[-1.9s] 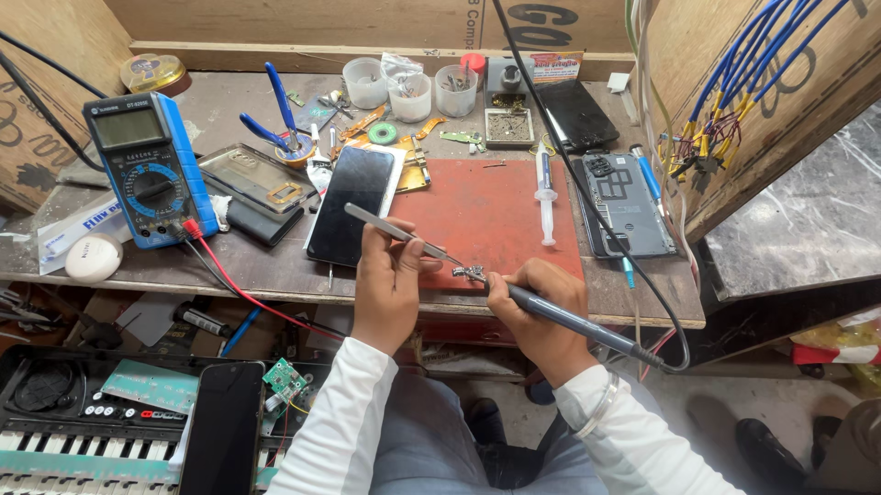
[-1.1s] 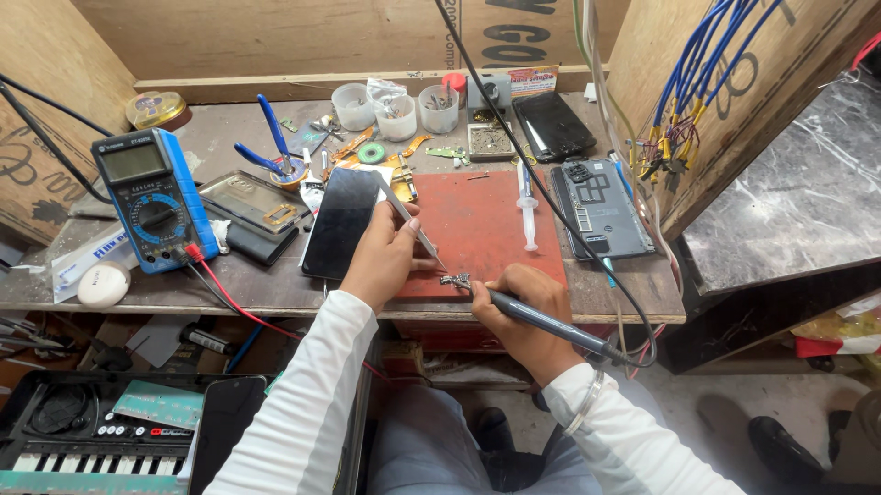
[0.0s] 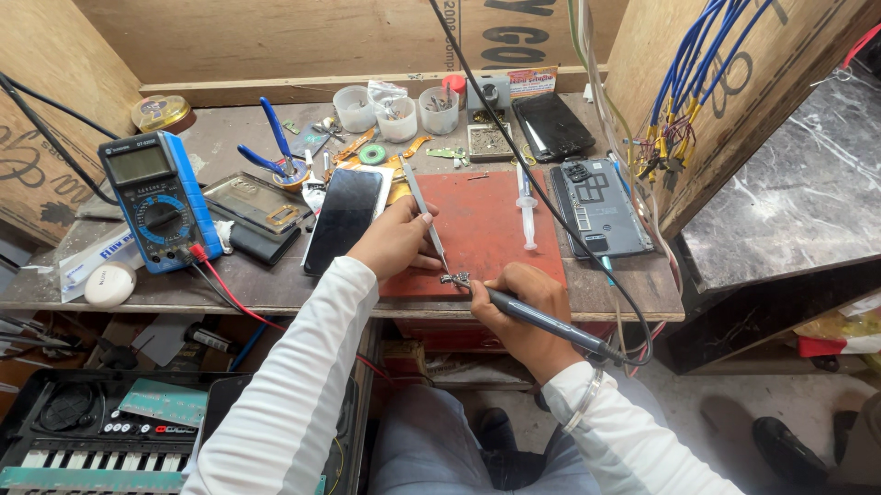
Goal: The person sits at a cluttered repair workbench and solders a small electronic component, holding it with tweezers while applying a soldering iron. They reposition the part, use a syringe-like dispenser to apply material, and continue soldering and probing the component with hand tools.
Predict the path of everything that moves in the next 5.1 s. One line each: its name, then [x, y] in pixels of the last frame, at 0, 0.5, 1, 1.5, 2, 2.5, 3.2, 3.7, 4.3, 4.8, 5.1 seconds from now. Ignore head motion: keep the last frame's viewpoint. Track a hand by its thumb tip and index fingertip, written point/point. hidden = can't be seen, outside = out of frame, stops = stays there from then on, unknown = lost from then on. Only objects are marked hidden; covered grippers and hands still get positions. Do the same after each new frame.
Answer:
metal tweezers: [425, 214] [433, 216] [427, 217] [424, 218] [422, 220] [421, 221] [405, 217] [446, 230] [420, 223] [411, 234] [413, 246]
soldering iron: [544, 320] [543, 321] [541, 319] [540, 320] [534, 323] [532, 326] [560, 303] [584, 287] [582, 290] [570, 290] [568, 294]
left hand: [429, 215]/[436, 214] [437, 214]/[443, 215] [429, 217]/[437, 217] [424, 219]/[436, 218] [422, 218]/[433, 219] [422, 219]/[433, 219] [402, 213]/[414, 208] [462, 278]/[443, 252] [447, 252]/[422, 246] [437, 262]/[413, 262] [439, 276]/[410, 277]
right hand: [475, 284]/[506, 297] [473, 285]/[504, 299] [472, 285]/[500, 298] [472, 285]/[499, 297] [473, 285]/[499, 297] [473, 287]/[499, 297] [494, 272]/[503, 279] [522, 248]/[530, 250] [521, 252]/[528, 254] [505, 262]/[513, 265] [503, 266]/[510, 273]

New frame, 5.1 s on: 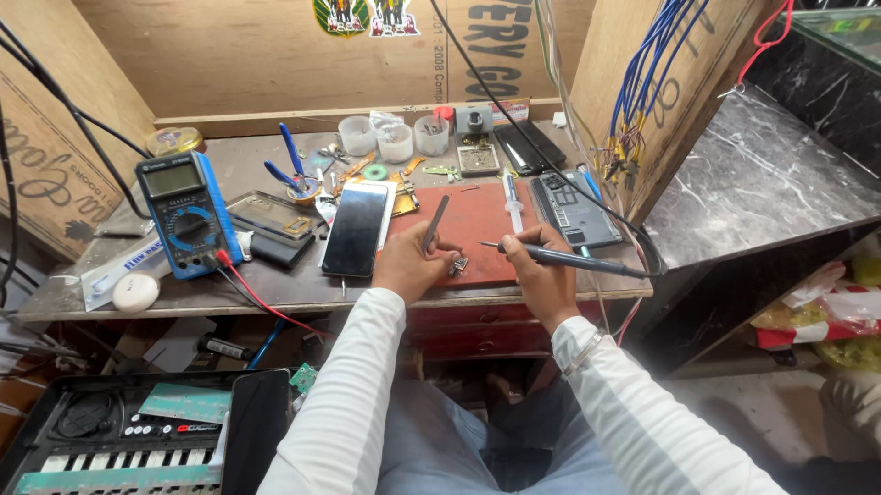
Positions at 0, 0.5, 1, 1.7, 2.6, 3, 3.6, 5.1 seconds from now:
metal tweezers: [432, 227] [434, 225] [437, 217] [400, 206] [333, 215] [330, 227] [380, 243] [365, 236]
soldering iron: [560, 257] [566, 254] [563, 233] [502, 205] [479, 209] [470, 229] [474, 207] [469, 207]
small circuit board: [458, 264] [457, 260] [459, 239] [433, 200] [392, 196] [393, 206] [419, 216] [431, 218]
left hand: [454, 252]/[430, 253] [447, 254]/[448, 243] [451, 242]/[453, 227] [436, 214]/[419, 205] [393, 212]/[355, 225] [394, 223]/[356, 238] [420, 233]/[402, 226] [415, 225]/[383, 243]
right hand: [507, 238]/[512, 246] [515, 232]/[520, 240] [520, 213]/[525, 214] [509, 195]/[481, 208] [492, 203]/[481, 188] [484, 229]/[480, 216] [479, 204]/[478, 193] [454, 215]/[445, 225]

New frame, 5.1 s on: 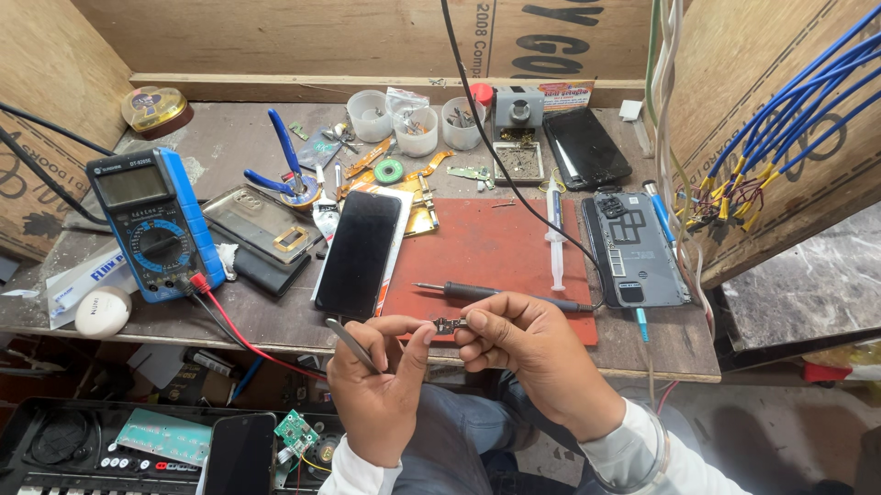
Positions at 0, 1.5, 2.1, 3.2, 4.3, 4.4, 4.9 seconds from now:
metal tweezers: [355, 348] [359, 341] [387, 340] [425, 345] [541, 347] [539, 350] [531, 343]
left hand: [427, 332]/[380, 358] [431, 333]/[390, 357] [442, 339]/[405, 357] [424, 374]/[422, 337] [455, 332]/[449, 310] stops
right hand: [481, 314]/[468, 320] [484, 319]/[473, 321] [482, 325]/[475, 313] [458, 417]/[453, 390] [495, 338]/[492, 325] [492, 341]/[490, 327] [484, 334]/[482, 324]

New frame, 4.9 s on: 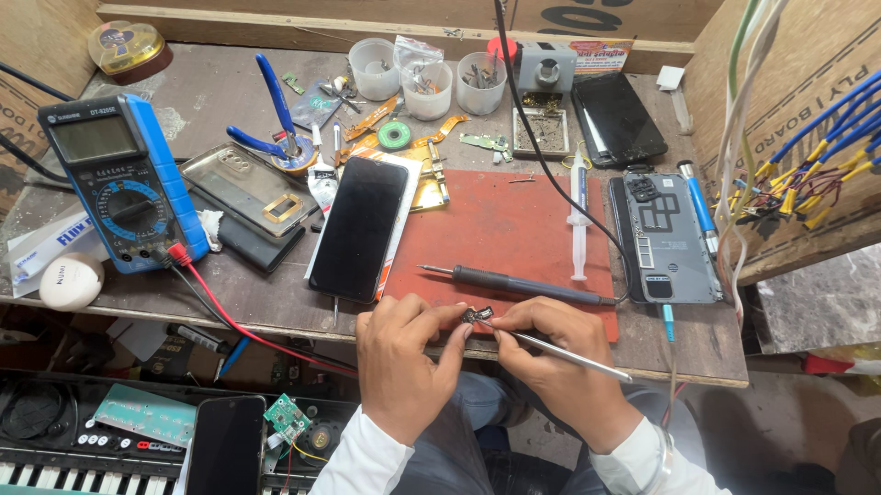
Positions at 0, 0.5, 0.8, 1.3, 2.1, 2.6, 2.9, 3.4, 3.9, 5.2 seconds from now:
right hand: [503, 337]/[500, 324] [508, 338]/[512, 327] [501, 331]/[505, 320] [497, 331]/[496, 316] [492, 334]/[496, 318] [493, 331]/[495, 319] [494, 324]/[506, 318] [485, 323]/[495, 317] stops

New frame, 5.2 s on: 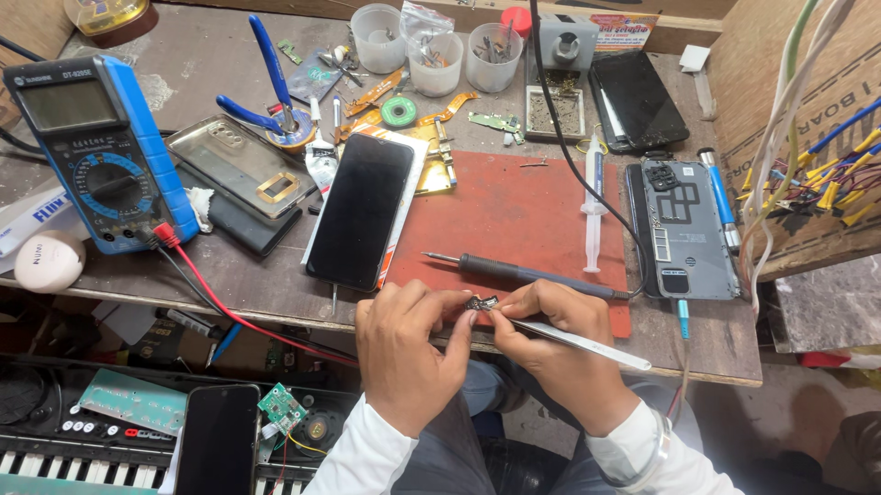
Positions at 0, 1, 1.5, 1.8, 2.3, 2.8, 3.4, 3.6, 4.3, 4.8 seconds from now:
metal tweezers: [569, 338] [587, 330] [642, 355] [671, 309] [607, 372] [682, 465] [637, 406] [616, 392] [585, 354] [591, 359]
small circuit board: [482, 302] [485, 306] [495, 317] [501, 322] [508, 322] [510, 321] [489, 321] stops
left hand: [471, 316]/[465, 299] [475, 317]/[469, 302] [485, 331]/[478, 314] [488, 336]/[481, 318] [494, 337]/[487, 320] [498, 338]/[489, 319] [481, 339]/[468, 320] [482, 338]/[468, 317] [478, 330]/[472, 299] [479, 330]/[475, 301]
right hand: [495, 319]/[510, 315] [507, 319]/[528, 321] [586, 333]/[579, 336] [639, 337]/[642, 376] [607, 401]/[586, 407] [690, 396]/[667, 439] [575, 404]/[587, 380] [552, 380]/[561, 360] [522, 336]/[523, 322] [522, 340]/[526, 325]

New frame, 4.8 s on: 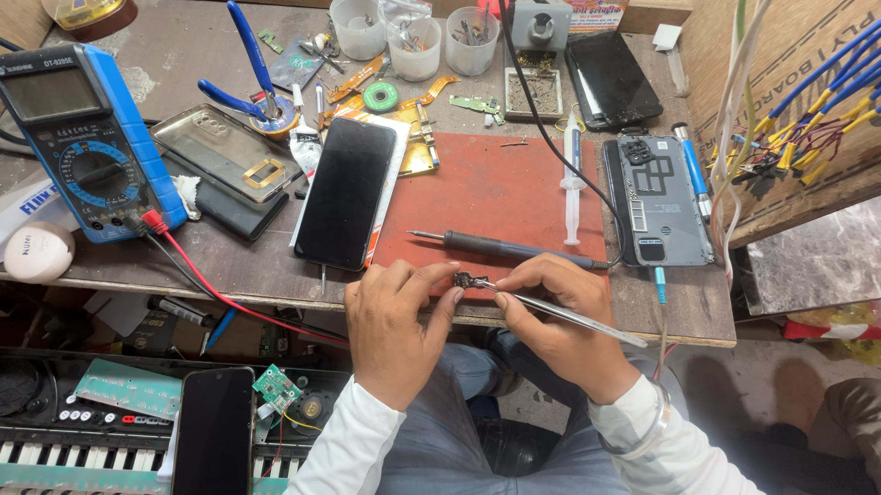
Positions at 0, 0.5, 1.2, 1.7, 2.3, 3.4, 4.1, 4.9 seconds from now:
metal tweezers: [566, 313] [573, 315] [564, 427] [389, 410] [376, 293] [366, 258] [368, 268] [442, 280]
small circuit board: [471, 281] [475, 290] [475, 293] [475, 293] [475, 293] [440, 260] [435, 240] [455, 219]
left hand: [460, 293]/[456, 265] [452, 293]/[453, 285] [495, 400]/[498, 373] [452, 391]/[445, 386] [445, 299]/[411, 329] [425, 263]/[420, 274] [419, 252]/[410, 257] [454, 234]/[434, 249]
right hand: [501, 300]/[505, 286] [515, 302]/[525, 285] [501, 429]/[514, 400] [532, 325]/[539, 294] [519, 255]/[517, 236] [525, 256]/[529, 238] [529, 261]/[530, 245] [532, 260]/[539, 239]

